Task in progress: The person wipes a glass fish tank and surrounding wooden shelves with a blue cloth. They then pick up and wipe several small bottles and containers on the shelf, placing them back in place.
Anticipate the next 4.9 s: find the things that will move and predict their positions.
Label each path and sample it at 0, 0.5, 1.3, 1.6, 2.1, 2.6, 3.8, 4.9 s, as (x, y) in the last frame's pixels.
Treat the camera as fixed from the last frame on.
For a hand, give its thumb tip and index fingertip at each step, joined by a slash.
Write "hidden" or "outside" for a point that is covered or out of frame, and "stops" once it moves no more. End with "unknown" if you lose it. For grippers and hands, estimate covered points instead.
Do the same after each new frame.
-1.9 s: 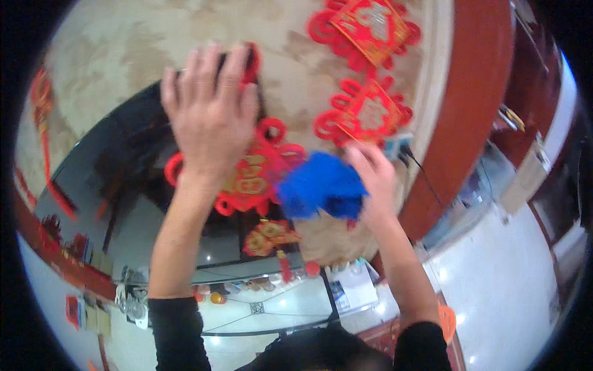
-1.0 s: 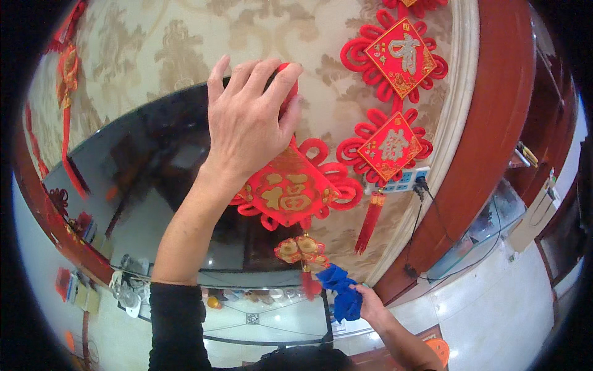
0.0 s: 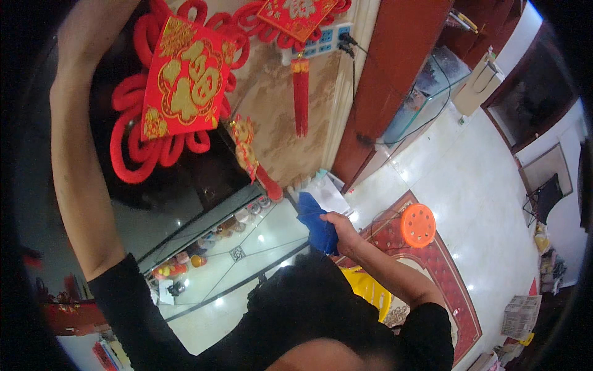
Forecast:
blue cloth: (317, 224) (325, 233) (376, 80) (416, 29) outside outside (372, 134) (360, 181)
right hand: (323, 213)/(315, 218) (330, 217)/(323, 220) (425, 134)/(425, 122) (440, 90)/(440, 80) (426, 62)/(421, 51) (421, 64)/(419, 51) (402, 162)/(397, 160) (367, 186)/(368, 172)

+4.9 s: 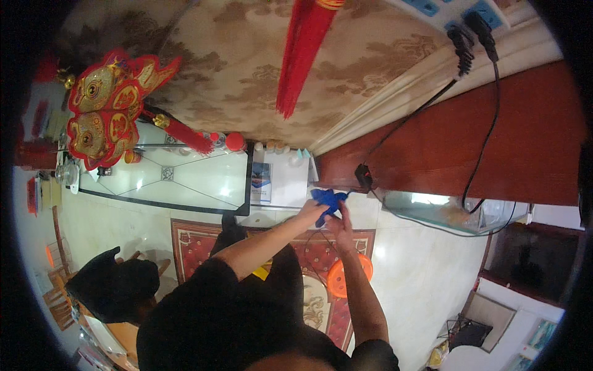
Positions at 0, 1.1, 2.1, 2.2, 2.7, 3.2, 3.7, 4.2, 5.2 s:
blue cloth: (327, 202) (330, 169) (378, 191) (367, 191) (412, 193) (408, 221) (402, 203) (489, 215) (493, 134)
black power cord: (482, 234) (482, 234) (482, 234) (482, 234) (482, 234) (482, 234) (466, 243) (493, 243) (495, 191)
left hand: (328, 204)/(328, 207) (271, 220)/(272, 223) (277, 233)/(278, 233) (285, 234)/(285, 235) (327, 242)/(324, 240) (381, 243)/(390, 231) (419, 250)/(418, 240) (450, 249)/(458, 236) (460, 200)/(470, 191)
right hand: (329, 216)/(343, 201) (327, 181)/(329, 176) (362, 190)/(364, 182) (355, 185)/(357, 178) (398, 186)/(399, 177) (401, 223)/(406, 217) (376, 200)/(395, 194) (487, 211)/(487, 204) (488, 140)/(490, 136)

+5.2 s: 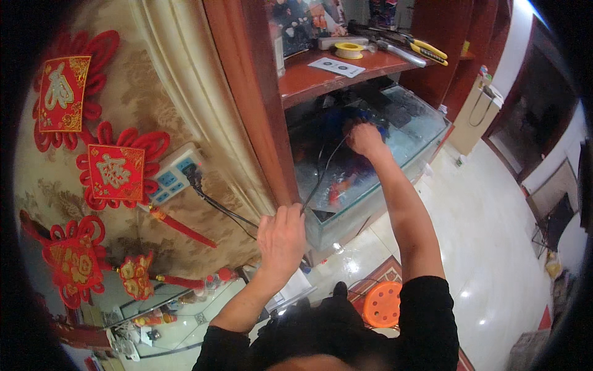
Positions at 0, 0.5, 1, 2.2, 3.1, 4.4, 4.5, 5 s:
blue cloth: (347, 126) (304, 175) (414, 119) (407, 134) (399, 134) (417, 172) (396, 189) (411, 166)
black power cord: (313, 190) (298, 189) (307, 190) (308, 183) stops
left hand: (302, 219)/(299, 209) (294, 209)/(292, 195) (296, 222)/(297, 208) (391, 185)/(389, 163) (390, 182)/(389, 163) (385, 181)/(388, 162) (387, 180)/(390, 162) (391, 176)/(395, 162)
right hand: (347, 135)/(349, 129) (320, 199)/(308, 190) (402, 131)/(403, 125) (412, 149)/(409, 139) (417, 136)/(411, 125) (407, 174)/(412, 174) (387, 192)/(393, 192) (400, 172)/(409, 170)

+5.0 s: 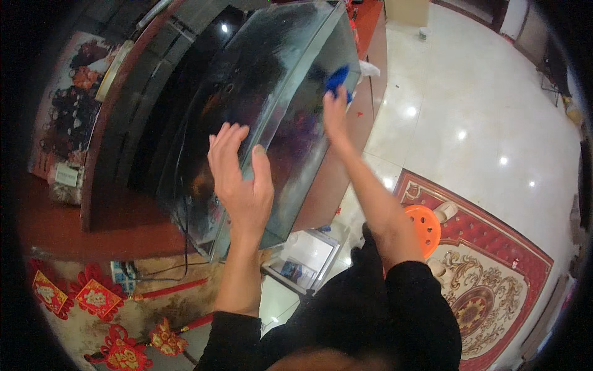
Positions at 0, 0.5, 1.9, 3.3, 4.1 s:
blue cloth: (337, 82) (275, 217) (275, 212) (284, 47) (204, 0)
left hand: (256, 149)/(247, 130) (249, 147)/(243, 130) (245, 154)/(239, 135) (279, 181)/(263, 168) outside
right hand: (325, 98)/(339, 87) (269, 228)/(273, 204) (260, 227)/(272, 199) (292, 54)/(278, 49) outside

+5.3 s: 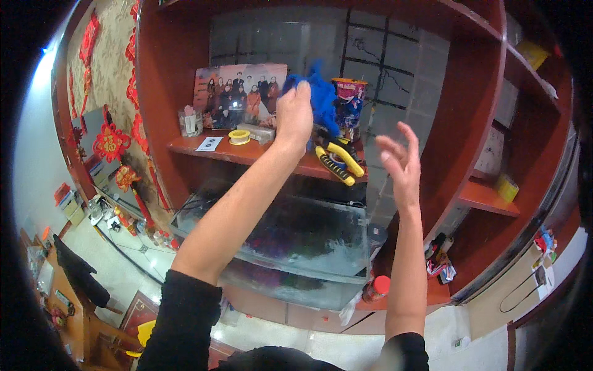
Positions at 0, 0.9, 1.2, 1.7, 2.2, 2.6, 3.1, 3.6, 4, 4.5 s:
blue cloth: (315, 98) (365, 108) (365, 92) (358, 98) (361, 113) (357, 144) (365, 155) (368, 121) (334, 140) (234, 155)
yellow-handled pliers: (337, 160) (337, 160) (337, 160) (337, 160) (337, 160) (337, 160) (333, 152) (311, 143) (307, 143) (312, 149)
left hand: (305, 85)/(317, 99) (366, 110)/(362, 108) (343, 83)/(342, 75) (343, 88)/(345, 81) (344, 89)/(348, 81) (341, 92)/(346, 83) (362, 182)/(361, 153) (329, 176)/(333, 153) (330, 182)/(333, 160) (214, 168)/(208, 153)
right hand: (382, 153)/(396, 126) (379, 103)/(375, 99) (384, 83)/(380, 81) (359, 102)/(369, 93) (369, 123)/(374, 112) (360, 143)/(357, 138) (361, 147)/(358, 144) (372, 120)/(371, 112) (347, 133)/(346, 127) (254, 154)/(249, 143)

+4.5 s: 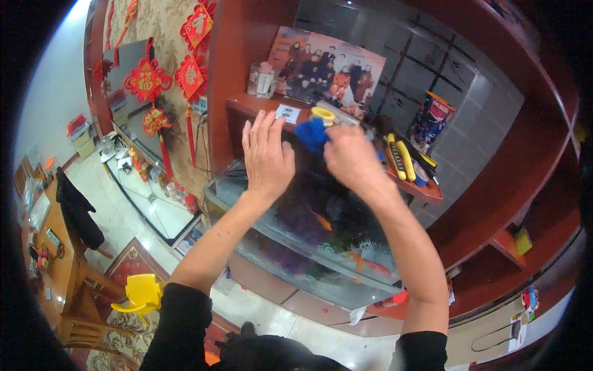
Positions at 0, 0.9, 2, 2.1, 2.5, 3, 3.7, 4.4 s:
blue cloth: (313, 135) (250, 113) (308, 110) (281, 129) (262, 166) (302, 266) (394, 301) (377, 240)
left hand: (289, 144)/(286, 124) (226, 139)/(231, 130) (232, 196)/(237, 191) (231, 196)/(236, 191) (246, 203)/(251, 197) (248, 225)/(251, 218) (331, 277)/(338, 268) (379, 264)/(382, 248)
right hand: (338, 142)/(333, 127) (264, 121)/(263, 109) (326, 124)/(325, 106) (309, 129)/(306, 110) (292, 175)/(275, 161) (310, 285)/(298, 276) (396, 304)/(396, 295) (376, 249)/(371, 245)

